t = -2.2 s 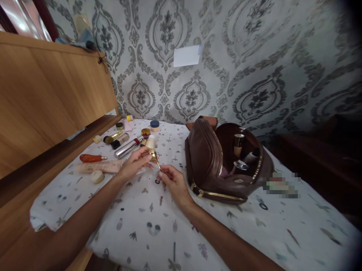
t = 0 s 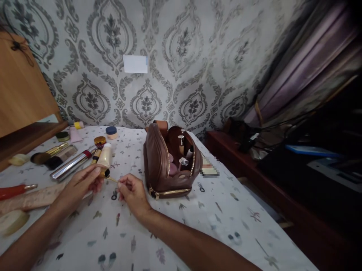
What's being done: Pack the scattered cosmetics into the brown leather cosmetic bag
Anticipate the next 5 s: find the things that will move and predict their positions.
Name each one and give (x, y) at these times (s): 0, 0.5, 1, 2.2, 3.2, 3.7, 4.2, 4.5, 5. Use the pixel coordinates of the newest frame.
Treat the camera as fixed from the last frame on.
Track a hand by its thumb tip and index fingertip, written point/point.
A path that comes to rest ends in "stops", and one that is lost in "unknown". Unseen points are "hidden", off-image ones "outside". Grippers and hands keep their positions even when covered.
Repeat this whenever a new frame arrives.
gold thin-handled cosmetic tool: (106, 174) (100, 165) (141, 139) hidden hidden (180, 143) stops
left hand: (104, 168)/(106, 170) (98, 164)/(99, 159) (138, 138)/(137, 133) (184, 150)/(188, 150) (180, 141)/(186, 144) (135, 179)/(145, 182) (133, 182)/(142, 183) (132, 182)/(142, 184) (128, 180)/(136, 184)
right hand: (117, 183)/(119, 185) (123, 173)/(120, 179) (123, 174)/(119, 180) (121, 179)/(119, 187) (121, 179)/(120, 190) (123, 182)/(120, 184) (123, 184)/(121, 184) stops

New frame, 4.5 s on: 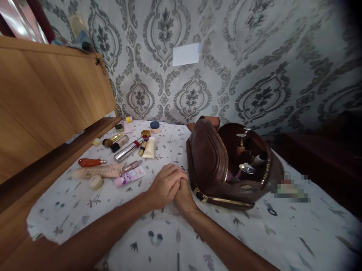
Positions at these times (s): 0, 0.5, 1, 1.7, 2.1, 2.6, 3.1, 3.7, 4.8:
small jar with blue lid: (155, 127) (155, 127) (155, 127) (155, 127) (155, 127) (155, 127) (155, 127) (157, 126) (157, 154)
left hand: (181, 179)/(190, 183) (177, 176)/(184, 182) (162, 162)/(169, 166) (164, 165)/(171, 169) (167, 161)/(170, 162) (162, 147)/(159, 146) (152, 128)/(152, 126) (159, 129)/(159, 122) (154, 151)/(155, 146)
right hand: (168, 178)/(166, 176) (166, 177)/(164, 177) (155, 170)/(152, 172) unknown

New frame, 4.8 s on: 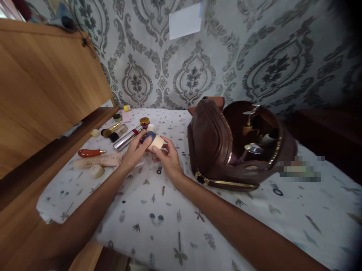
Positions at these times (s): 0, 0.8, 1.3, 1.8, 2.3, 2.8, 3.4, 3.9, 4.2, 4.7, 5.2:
small jar with blue lid: (155, 141) (152, 143) (151, 144) (152, 144) (150, 144) (150, 147) (152, 144) (150, 140) (154, 135) (155, 136) (159, 132)
left hand: (152, 136)/(153, 132) (147, 137)/(151, 132) (146, 136)/(151, 133) (147, 137)/(152, 133) (145, 135)/(150, 140) (147, 138)/(152, 134) (151, 137)/(152, 133) unknown
right hand: (153, 146)/(159, 137) (154, 146)/(155, 141) (150, 148)/(155, 141) (158, 142)/(157, 147) (153, 146)/(157, 144) (158, 142)/(157, 147) (153, 144)/(156, 145) (154, 144)/(154, 144) (148, 151)/(150, 147) stops

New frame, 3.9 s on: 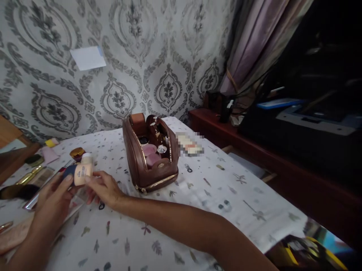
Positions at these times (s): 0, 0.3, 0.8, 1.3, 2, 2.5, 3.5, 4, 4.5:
small jar with blue lid: (79, 175) (76, 170) (83, 169) (82, 164) (140, 121) (144, 125) (149, 132) hidden hidden
right hand: (82, 178)/(87, 177) (74, 191)/(80, 184) (77, 190)/(81, 184) (77, 193)/(81, 181) (80, 192)/(79, 194) (82, 194)/(81, 198) (82, 195)/(83, 198) (81, 195)/(84, 199) (86, 199)/(83, 202)

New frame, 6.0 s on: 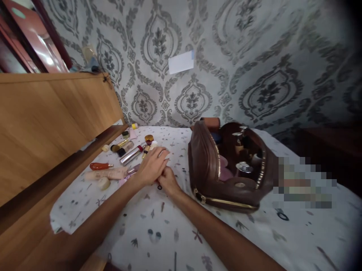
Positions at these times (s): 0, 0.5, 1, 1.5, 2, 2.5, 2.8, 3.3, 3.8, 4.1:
gold and black lipstick tube: (146, 151) (146, 151) (146, 151) (146, 151) (146, 150) (144, 149) (144, 151) (142, 152) (151, 161) (151, 165)
left hand: (167, 158)/(170, 154) (129, 154)/(133, 155) (140, 166)/(140, 167) (135, 154)/(138, 154) (144, 156)/(145, 152) (140, 153)/(141, 151) (139, 153)/(141, 153) (135, 149)/(138, 150) (143, 155)/(145, 155) (148, 155)/(149, 157)
right hand: (153, 172)/(153, 176) (152, 170)/(151, 169) (140, 191)/(134, 185) (144, 186)/(140, 186) (145, 186)/(141, 188) (145, 184)/(144, 183) (142, 188)/(134, 183) (142, 187)/(142, 182) (152, 169)/(156, 160) (151, 171)/(151, 170)

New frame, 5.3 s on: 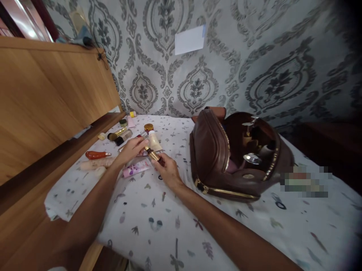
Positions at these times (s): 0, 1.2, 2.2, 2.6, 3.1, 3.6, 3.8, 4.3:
left hand: (148, 141)/(142, 149) (149, 144)/(146, 148) (148, 144)/(149, 147) (148, 147)/(149, 143) (148, 146)/(148, 146) stops

